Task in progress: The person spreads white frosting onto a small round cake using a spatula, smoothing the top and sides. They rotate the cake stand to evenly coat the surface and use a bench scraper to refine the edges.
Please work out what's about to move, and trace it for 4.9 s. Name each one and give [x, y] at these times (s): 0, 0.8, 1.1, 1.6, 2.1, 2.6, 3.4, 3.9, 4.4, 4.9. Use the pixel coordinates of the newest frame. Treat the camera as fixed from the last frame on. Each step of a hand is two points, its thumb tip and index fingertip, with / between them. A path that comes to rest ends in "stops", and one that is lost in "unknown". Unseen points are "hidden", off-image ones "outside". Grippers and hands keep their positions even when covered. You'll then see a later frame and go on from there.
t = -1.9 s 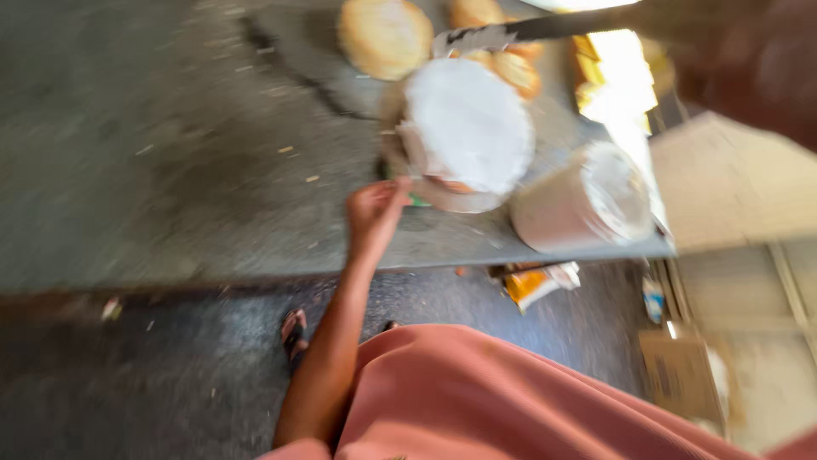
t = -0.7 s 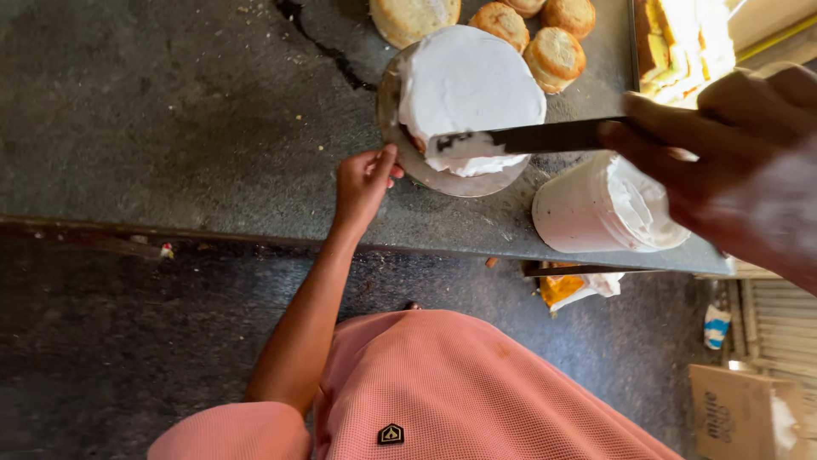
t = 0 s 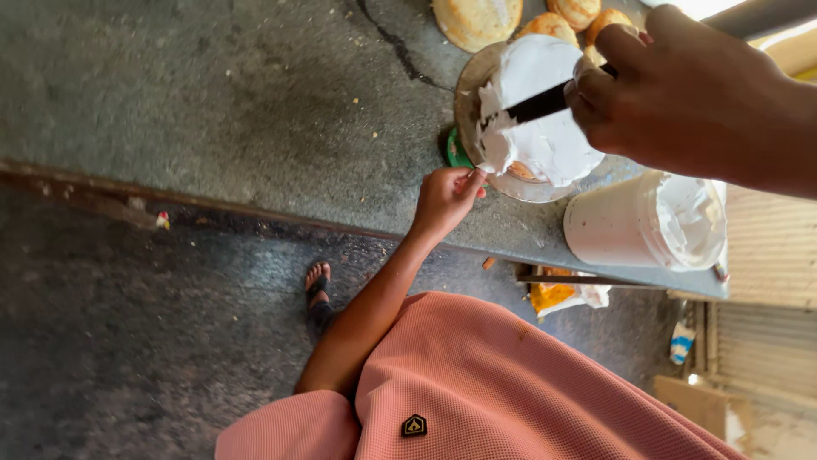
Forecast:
white frosted round cake: [539, 112] [538, 120] [541, 131] [541, 119] [550, 135] [550, 116] [551, 123] [541, 112] [544, 120] [549, 123]
round metal cake turntable: [523, 125] [537, 142] [545, 142] [540, 140] [548, 143] [546, 137] [547, 137] [535, 133] [532, 140] [545, 134]
icing spatula with blue handle: [613, 77] [643, 132] [658, 119] [685, 150] [656, 125] [686, 135] [661, 106] [670, 130] [642, 117] [658, 81]
left hand: [485, 172]/[483, 187] [478, 164]/[478, 175] [488, 184]/[487, 191] [491, 185]/[488, 195] [487, 169]/[488, 179] [481, 159]/[484, 170] [491, 170]/[492, 188] stops
right hand: [624, 105]/[622, 89] [659, 180]/[669, 175] [672, 179]/[674, 169] [674, 192]/[697, 188] [680, 170]/[685, 155] [682, 173]/[680, 163] [680, 153]/[680, 137] [670, 154]/[666, 141] [654, 153]/[632, 137] [670, 129]/[680, 118]

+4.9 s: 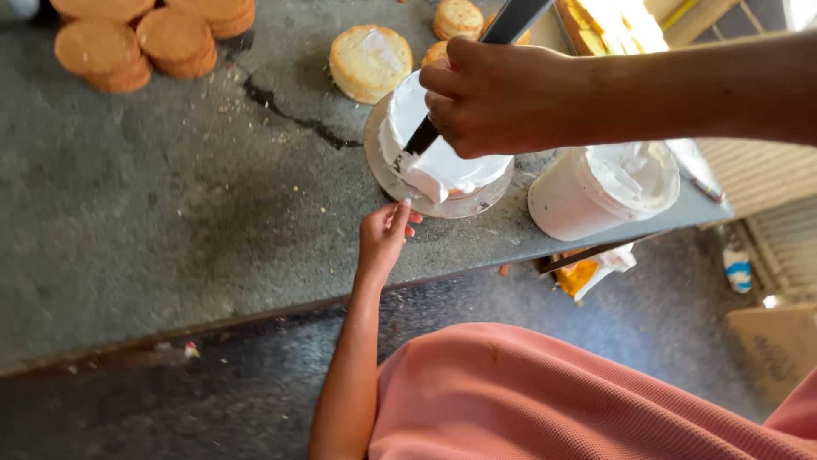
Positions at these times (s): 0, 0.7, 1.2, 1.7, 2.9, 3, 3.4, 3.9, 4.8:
white frosted round cake: [437, 141] [435, 137] [440, 136] [439, 142] [437, 141] [439, 141] [437, 142] [446, 158] [431, 152]
icing spatula with blue handle: [457, 84] [480, 101] [502, 109] [472, 98] [506, 115] [490, 116] [490, 114] [475, 111] [484, 117]
left hand: [407, 202]/[418, 216] [405, 203]/[415, 218] [391, 197]/[403, 209] [399, 201]/[410, 213] [408, 201]/[418, 218] [405, 202]/[416, 220] [405, 205]/[417, 219] [421, 217]/[429, 228] [412, 216]/[421, 228]
right hand: [490, 114]/[490, 103] [507, 136]/[512, 124] [520, 138]/[505, 124] [501, 116]/[491, 108] [522, 143]/[518, 134] [520, 137]/[517, 132] [519, 138]/[521, 131] [506, 146]/[509, 142] [511, 159]/[507, 148]

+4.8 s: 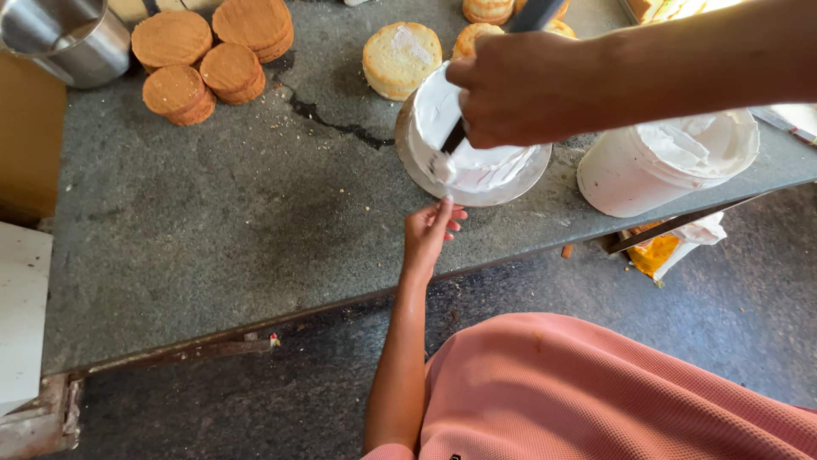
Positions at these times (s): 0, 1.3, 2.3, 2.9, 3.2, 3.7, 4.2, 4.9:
white frosted round cake: [460, 133] [465, 126] [476, 145] [468, 130] [477, 143] [471, 143] [451, 124] [451, 124]
round metal cake turntable: [472, 142] [476, 140] [473, 149] [474, 146] [474, 148] [472, 148] [452, 147] [452, 147]
icing spatula with blue handle: [490, 87] [486, 92] [477, 93] [514, 100] [495, 90] [487, 93] [517, 159] [359, 332]
left hand: [446, 198]/[456, 209] [426, 186]/[442, 200] [414, 176]/[425, 192] [428, 185]/[436, 203] [442, 192]/[449, 208] [432, 186]/[440, 200] [357, 249]/[367, 252] outside
right hand: [524, 125]/[517, 115] [530, 116]/[520, 105] [534, 102]/[523, 92] [535, 124]/[536, 112] [523, 113]/[526, 104] [508, 99]/[511, 92] [521, 130]/[509, 128] [408, 333]/[376, 313]

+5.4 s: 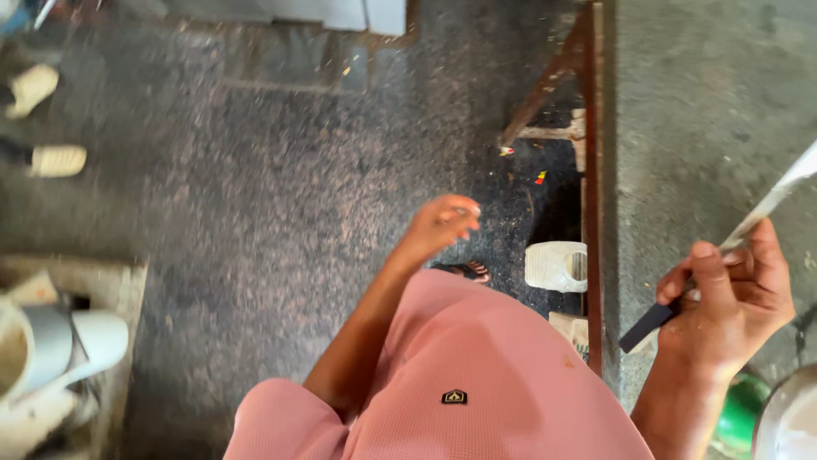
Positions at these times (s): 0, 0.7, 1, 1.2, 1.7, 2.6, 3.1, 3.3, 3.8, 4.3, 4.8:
round metal cake turntable: [785, 419] [785, 419] [785, 419] [785, 419] [785, 419] outside outside outside outside outside outside
icing spatula with blue handle: [730, 245] outside outside outside outside outside outside outside outside outside outside
left hand: [472, 217]/[475, 211] [777, 452]/[712, 443] outside outside outside/[680, 434] outside/[808, 378] [806, 403]/[770, 402] outside/[792, 365] outside/[792, 391] outside/[803, 356] outside/[812, 357]
right hand: [703, 250]/[745, 219] outside outside outside outside outside outside outside outside outside outside

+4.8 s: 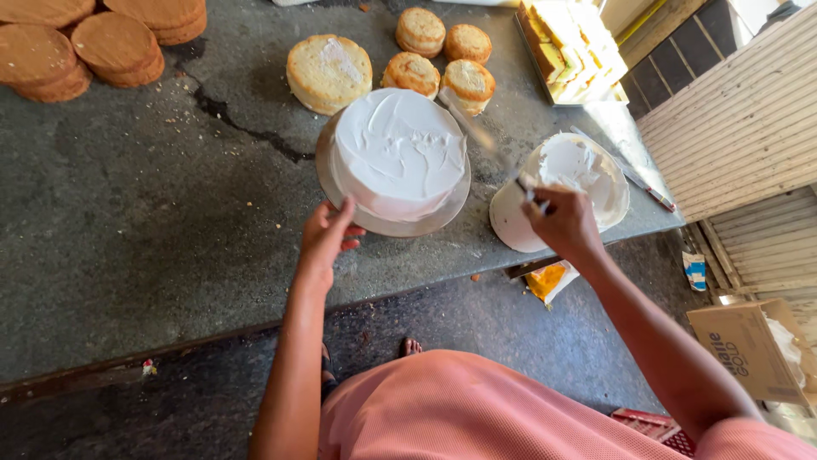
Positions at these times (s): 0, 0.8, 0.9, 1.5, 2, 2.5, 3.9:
white frosted round cake: [398, 151] [410, 162] [412, 161] stops
round metal cake turntable: [393, 169] [399, 180] [402, 180] [410, 178] stops
icing spatula with blue handle: [498, 156] [477, 194] [472, 194] [472, 195] [442, 228] [552, 187] [474, 241]
left hand: [352, 200]/[355, 208] [421, 248]/[430, 251] [496, 307]/[497, 305] [436, 307]/[427, 295] [433, 306]/[424, 294] [521, 270]/[524, 272] [452, 276]/[437, 300]
right hand: [522, 209]/[523, 198] [512, 243]/[516, 234] [508, 245]/[512, 234] [511, 244]/[512, 237] [491, 271]/[494, 264] [567, 209]/[544, 205] [612, 216]/[638, 222]

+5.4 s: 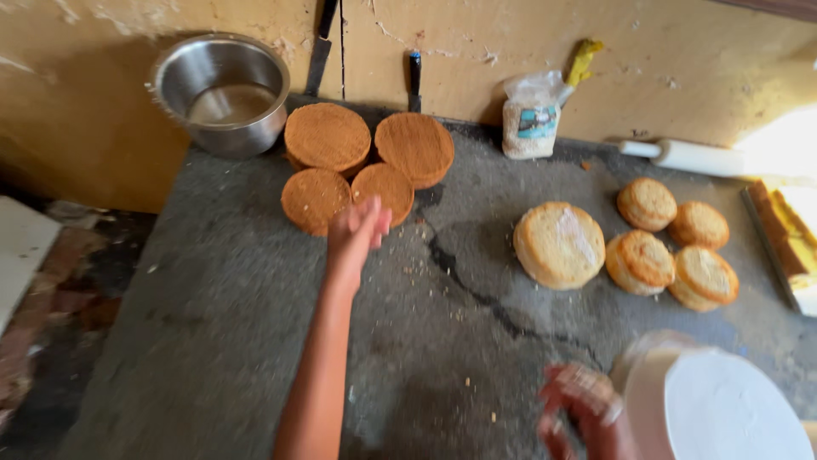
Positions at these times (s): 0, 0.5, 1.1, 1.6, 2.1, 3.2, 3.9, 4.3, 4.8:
white frosted round cake: [721, 411] [721, 411] [721, 411] [721, 411] [721, 411] [721, 411] [721, 411] [739, 434] [694, 417]
round metal cake turntable: [683, 402] [683, 402] [683, 402] [683, 402] [683, 402] [683, 402] [683, 402] [702, 435] [670, 428]
long serrated knife with black handle: [320, 54] [313, 54] [410, 90] [477, 322] [564, 412] outside outside outside outside
left hand: [376, 201]/[382, 208] outside [455, 148]/[462, 156] [460, 455]/[430, 427] outside outside outside outside [776, 452]/outside

